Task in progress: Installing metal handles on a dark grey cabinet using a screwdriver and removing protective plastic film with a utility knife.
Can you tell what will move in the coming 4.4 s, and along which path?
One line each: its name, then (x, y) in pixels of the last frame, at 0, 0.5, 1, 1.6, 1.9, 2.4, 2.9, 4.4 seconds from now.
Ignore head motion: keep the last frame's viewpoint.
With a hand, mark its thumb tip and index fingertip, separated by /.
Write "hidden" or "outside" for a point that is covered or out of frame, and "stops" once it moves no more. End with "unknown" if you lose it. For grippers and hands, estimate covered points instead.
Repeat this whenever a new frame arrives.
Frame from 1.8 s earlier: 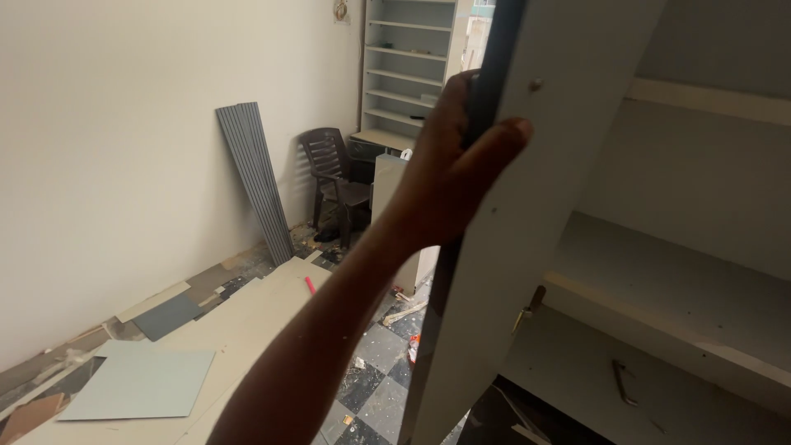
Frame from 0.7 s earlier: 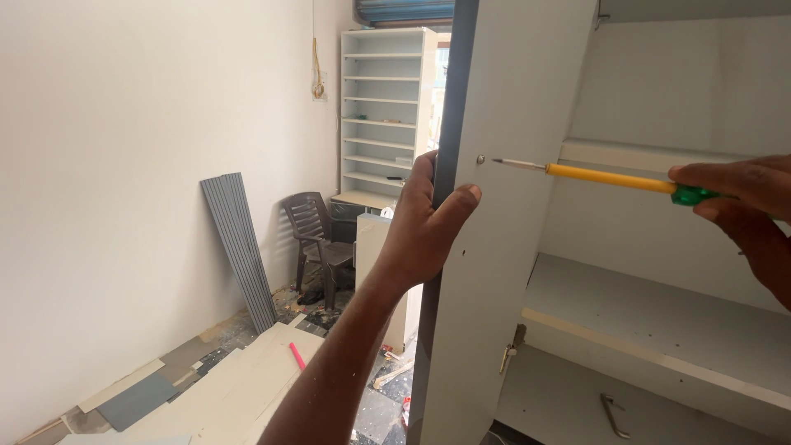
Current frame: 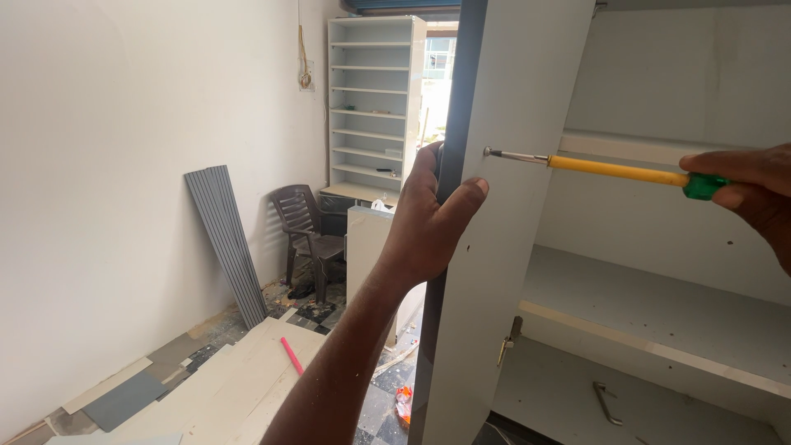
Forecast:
yellow and green screwdriver: (637, 173) (639, 169) (648, 169) (644, 155) (636, 161) (636, 164) (637, 162) (631, 183)
grey cabinet door: (497, 222) (499, 226) (501, 227) (500, 232) (501, 233) (501, 235) (501, 236) (496, 241)
right hand: (707, 193)/(685, 164) (715, 189)/(691, 162) (709, 190)/(714, 189) (706, 185)/(710, 155) (698, 171)/(707, 184) (698, 187)/(701, 182) (699, 188)/(703, 180) (709, 219)/(679, 175)

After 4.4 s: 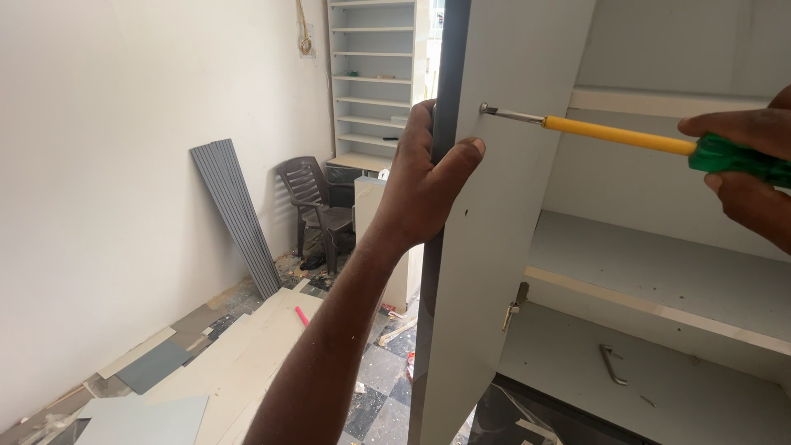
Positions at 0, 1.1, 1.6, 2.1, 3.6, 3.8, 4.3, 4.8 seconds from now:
yellow and green screwdriver: (640, 140) (704, 139) (615, 359) (665, 355) (557, 169) (557, 169) (535, 170) (510, 188)
grey cabinet door: (494, 204) (477, 210) (476, 208) (472, 224) (491, 222) (484, 221) (466, 224) (469, 220)
metal cabinet handle: hidden hidden hidden hidden (470, 138) (463, 139) (457, 143) (453, 150)
small silver screw: (483, 109) (541, 91) stops
left hand: (472, 142)/(456, 115) (464, 137)/(446, 113) (425, 164)/(411, 136) (404, 205)/(352, 155) (453, 194)/(471, 176) (444, 192)/(465, 174) (433, 198)/(456, 179) (431, 205)/(455, 195)
right hand: (723, 174)/(692, 129) (759, 178)/(751, 187) (626, 376)/(636, 381) (682, 376)/(690, 381) (513, 216)/(524, 214) (509, 218)/(513, 215) (496, 219)/(502, 200) (492, 226)/(496, 211)

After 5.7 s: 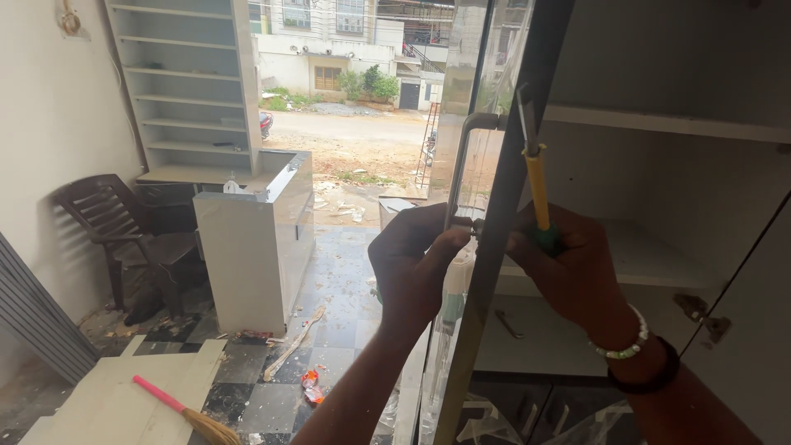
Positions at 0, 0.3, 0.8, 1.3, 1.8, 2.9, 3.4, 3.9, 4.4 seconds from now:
yellow and green screwdriver: (538, 185) (558, 196) (538, 196) (543, 171) (592, 220) (612, 206) (615, 221) (609, 221) (617, 219)
grey cabinet door: (492, 241) (497, 235) (507, 230) (505, 234) (554, 205) (577, 202) (576, 201) (569, 192) (569, 194)
metal cabinet handle: (459, 168) (463, 168) (471, 164) (480, 168) (508, 155) hidden hidden hidden hidden
small silver screw: hidden hidden hidden (516, 231) (540, 212) (555, 210) (560, 209) (559, 212) (569, 212)
left hand: (459, 230)/(454, 219) (470, 234)/(461, 220) (479, 224)/(467, 210) (518, 270)/(491, 215) (552, 228)/(506, 197) (566, 226)/(522, 176) (567, 222)/(522, 170) (560, 226)/(512, 177) (561, 226)/(510, 176)
right hand: (503, 244)/(506, 238) (512, 240)/(517, 241) (523, 235)/(520, 223) (524, 236)/(521, 240) (632, 244)/(625, 235) (669, 213)/(644, 198) (667, 238)/(638, 215) (656, 238)/(624, 211) (669, 236)/(634, 210)

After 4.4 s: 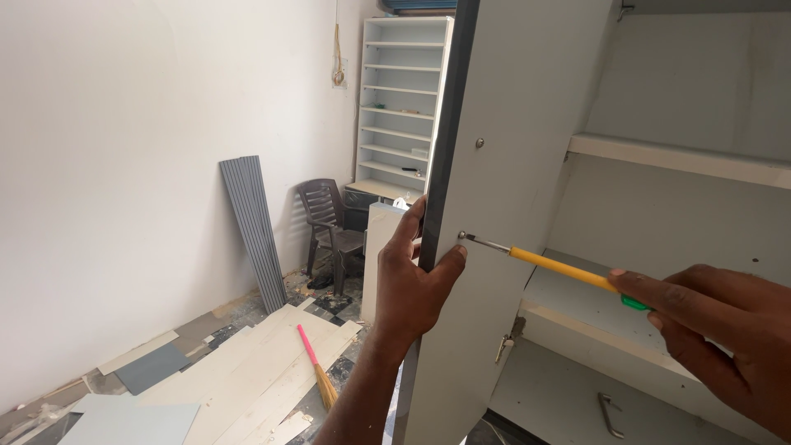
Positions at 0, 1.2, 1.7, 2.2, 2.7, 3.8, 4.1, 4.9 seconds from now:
yellow and green screwdriver: (586, 277) (584, 278) (598, 274) (588, 281) (592, 287) (595, 274) (594, 269) (577, 292)
grey cabinet door: (488, 222) (490, 228) (487, 235) (484, 237) (484, 240) (484, 236) (483, 238) (488, 243)
right hand: (650, 316)/(614, 273) (649, 326)/(610, 275) (640, 299)/(644, 278) (634, 305)/(651, 296) (639, 313)/(653, 325) (636, 303)/(652, 280) (638, 312)/(639, 272) (616, 306)/(599, 303)

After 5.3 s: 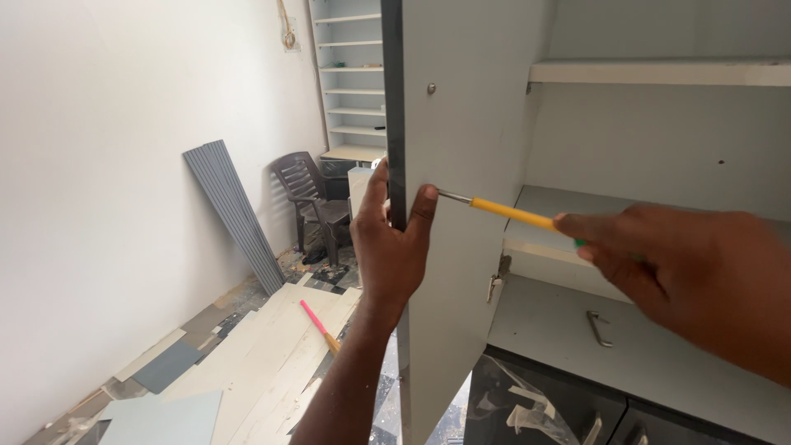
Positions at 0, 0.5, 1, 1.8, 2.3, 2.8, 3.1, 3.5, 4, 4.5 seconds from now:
yellow and green screwdriver: (538, 220) (542, 212) (592, 181) (588, 101) (579, 103) (583, 101) (582, 100) (581, 101) (584, 97) (587, 100)
left hand: (432, 186)/(392, 156) (434, 185)/(393, 155) (434, 124)/(381, 95) (445, 110)/(400, 79) stops
right hand: (586, 266)/(567, 224) (615, 258)/(570, 214) (632, 207)/(629, 193) (628, 127)/(618, 93) (613, 126)/(605, 96) (615, 122)/(608, 91) (615, 125)/(609, 91) (616, 125)/(609, 90) (626, 138)/(652, 93) (623, 110)/(650, 94)

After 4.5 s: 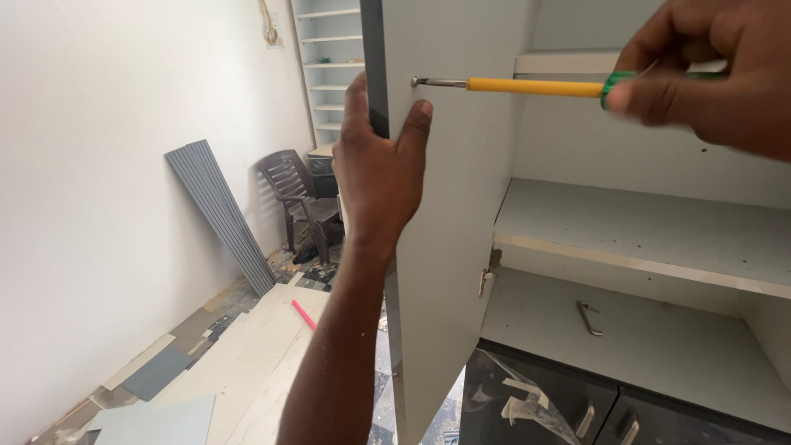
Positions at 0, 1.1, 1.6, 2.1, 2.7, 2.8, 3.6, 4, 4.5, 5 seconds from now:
yellow and green screwdriver: (575, 89) (567, 99) (566, 84) (565, 104) (574, 94) (571, 94) (571, 88) (572, 89) (576, 85) (587, 79)
small silver screw: (414, 82) (414, 78) (417, 78) (414, 77) (403, 75) (401, 75) (398, 75) (399, 77) (402, 78) (413, 73)
right hand: (612, 99)/(639, 82) (620, 103)/(601, 93) (601, 124)/(589, 80) (603, 139)/(623, 108) (598, 121)/(607, 70) (599, 123)/(608, 71) (597, 121)/(606, 68) (600, 123)/(607, 71) (600, 121)/(610, 67) (624, 110)/(637, 74)

